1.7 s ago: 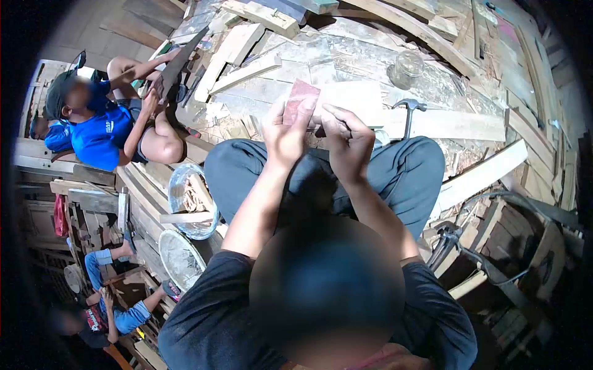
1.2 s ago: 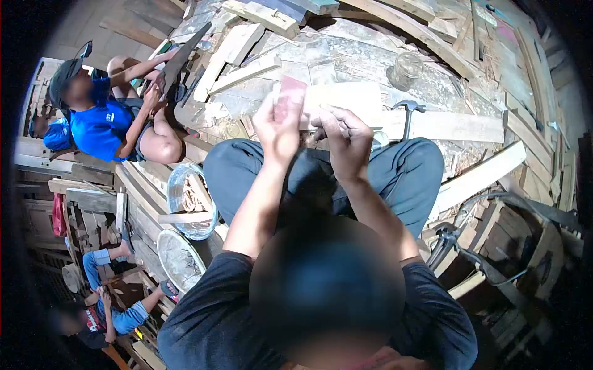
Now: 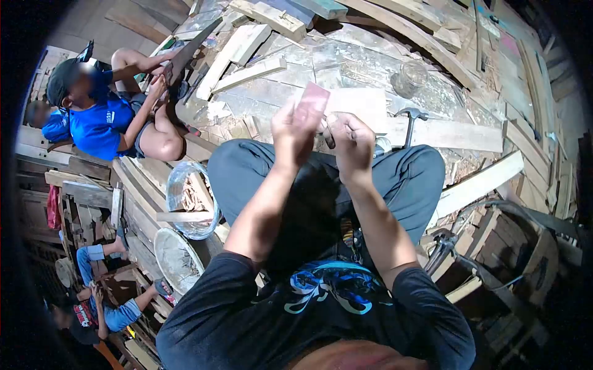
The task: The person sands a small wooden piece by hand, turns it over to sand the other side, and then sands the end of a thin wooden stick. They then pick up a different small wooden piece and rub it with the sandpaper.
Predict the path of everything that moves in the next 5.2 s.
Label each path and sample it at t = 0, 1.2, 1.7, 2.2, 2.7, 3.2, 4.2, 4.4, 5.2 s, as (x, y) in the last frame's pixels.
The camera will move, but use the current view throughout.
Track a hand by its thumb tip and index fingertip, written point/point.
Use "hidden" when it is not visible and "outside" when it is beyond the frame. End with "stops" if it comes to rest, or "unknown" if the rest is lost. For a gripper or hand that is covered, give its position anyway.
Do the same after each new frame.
folded reddish sandpaper: (311, 104) (307, 102) (309, 103) (308, 102) (315, 107) (310, 104) (265, 270) (251, 287) (229, 305)
thin wooden peg: (325, 123) (329, 120) (331, 121) (331, 121) (336, 122) (358, 176) (349, 239) (329, 254) (294, 255)
left hand: (321, 103)/(319, 97) (314, 98)/(314, 97) (317, 100)/(316, 97) (315, 98)/(315, 96) (323, 103)/(324, 101) (320, 109)/(319, 107) (270, 279)/(284, 268) (253, 296)/(268, 285) (223, 316)/(245, 300)
right hand: (329, 119)/(323, 120) (330, 123)/(331, 115) (331, 122)/(333, 114) (330, 123)/(333, 110) (335, 123)/(337, 115) (359, 181)/(359, 176) (352, 239)/(340, 241) (334, 255)/(325, 245) (285, 257)/(286, 250)

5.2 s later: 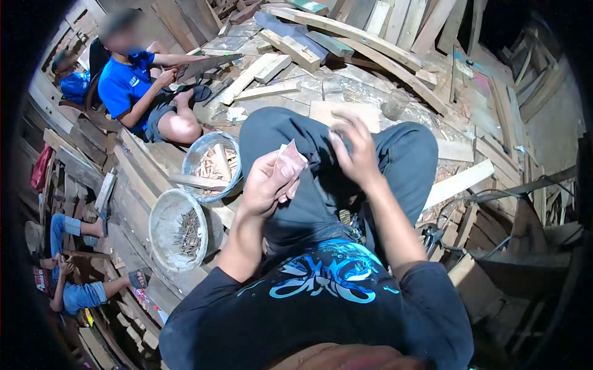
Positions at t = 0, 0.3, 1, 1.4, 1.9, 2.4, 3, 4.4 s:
folded reddish sandpaper: (290, 160) (269, 154) (329, 166) (352, 126) (335, 86) (358, 95) (345, 125) (336, 129)
thin wooden peg: (340, 136) (331, 128) (358, 123) (353, 129) (361, 121) (370, 112) (354, 135) (344, 140)
left hand: (287, 163)/(300, 166) (264, 162)/(281, 163) (326, 170)/(335, 170) (352, 127)/(357, 139) (341, 87)/(341, 93) (365, 98)/(362, 102) (351, 129)/(346, 125) (341, 129)/(340, 131)
right hand: (334, 136)/(337, 129) (333, 129)/(332, 122) (361, 122)/(357, 119) (354, 127)/(351, 126) (350, 118)/(344, 104) (366, 116)/(366, 108) (355, 139)/(352, 138) (344, 140)/(344, 144)

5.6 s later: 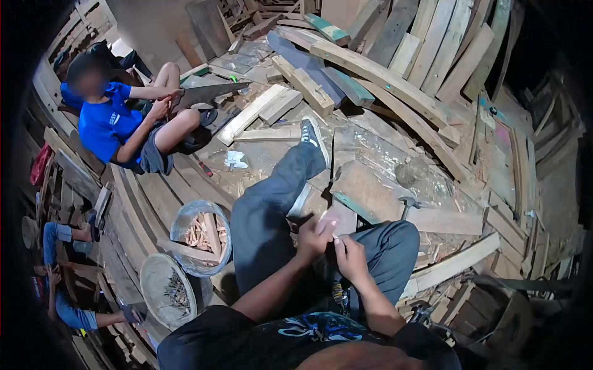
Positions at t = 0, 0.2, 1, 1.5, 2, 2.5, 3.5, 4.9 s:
thin wooden peg: (335, 238) (337, 241) (338, 238) (353, 183) (360, 181) (338, 228) (343, 241) (366, 228)
right hand: (339, 240)/(337, 240) (338, 241)/(337, 242) (342, 240)/(341, 241) (368, 187)/(366, 184) (370, 186)/(371, 182) (345, 232)/(348, 233) (346, 241)/(343, 243) (370, 228)/(364, 230)

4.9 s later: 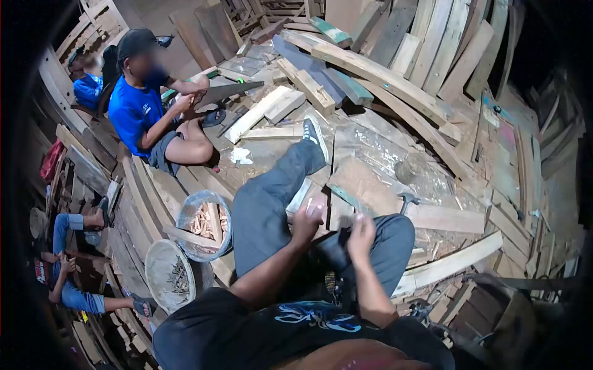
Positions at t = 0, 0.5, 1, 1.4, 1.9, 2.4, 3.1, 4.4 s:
folded reddish sandpaper: (317, 204) (320, 209) (328, 210) (313, 202) (325, 209) (322, 207) (324, 207) (329, 215)
thin wooden peg: (357, 216) (352, 212) (336, 226) (334, 220) (335, 221) (375, 214) (331, 220) (335, 225)
left hand: (320, 207)/(320, 214) (324, 209)/(324, 217) (328, 213)/(327, 218) (316, 201)/(317, 205) (328, 210)/(325, 216) (327, 208)/(325, 211) (329, 209)/(326, 214) (335, 218)/(331, 221)
right hand: (360, 217)/(354, 218) (355, 215)/(355, 212) (334, 224)/(334, 222) (336, 223)/(334, 221) (336, 225)/(335, 227) (375, 216)/(368, 214) (331, 225)/(332, 222) (336, 228)/(335, 224)

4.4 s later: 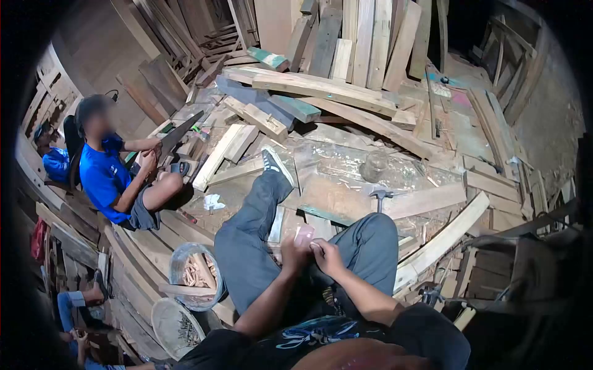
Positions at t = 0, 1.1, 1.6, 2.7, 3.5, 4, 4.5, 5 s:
folded reddish sandpaper: (304, 235) (299, 229) (300, 229) (293, 231) (268, 223) (271, 226) (273, 234) (295, 228)
thin wooden peg: (313, 242) (313, 240) (312, 241) (306, 234) hidden hidden (293, 235) (306, 242)
wide wooden block with teal edge: (337, 200) (337, 200) (337, 200) (337, 200) (323, 196) (325, 214) (316, 220) (316, 220)
left hand: (310, 235)/(308, 240) (304, 231)/(304, 236) (305, 231)/(305, 236) (300, 231)/(302, 235) (275, 223)/(276, 221) (276, 226)/(278, 223) (281, 234)/(282, 235) (300, 231)/(295, 229)
right hand: (315, 244)/(313, 241) (315, 244)/(313, 241) (314, 244)/(312, 240) (306, 239)/(305, 231) (325, 216)/(322, 179) (312, 242)/(290, 215) (293, 226)/(291, 227) (307, 244)/(304, 241)

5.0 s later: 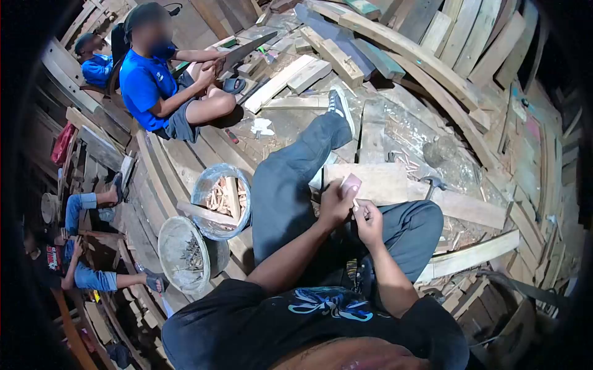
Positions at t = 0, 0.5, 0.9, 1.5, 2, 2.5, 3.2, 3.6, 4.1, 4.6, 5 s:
folded reddish sandpaper: (350, 186) (358, 190) (354, 184) (354, 186) (341, 179) (347, 184) (357, 194) (353, 189) (354, 187) (353, 185) (361, 193)
left hand: (355, 191)/(350, 186) (360, 189)/(358, 186) (359, 187)/(356, 182) (361, 188)/(359, 183) (347, 180)/(346, 178) (354, 181)/(349, 179) (360, 196)/(354, 195) (358, 191)/(351, 188) (360, 190)/(355, 191) (357, 187)/(352, 183) (364, 198)/(356, 196)
right hand: (356, 208)/(353, 203) (361, 207)/(359, 207) (361, 206)/(359, 205) (361, 207)/(356, 206) (366, 203)/(357, 203) (370, 201)/(361, 201) (361, 207)/(354, 201) stops

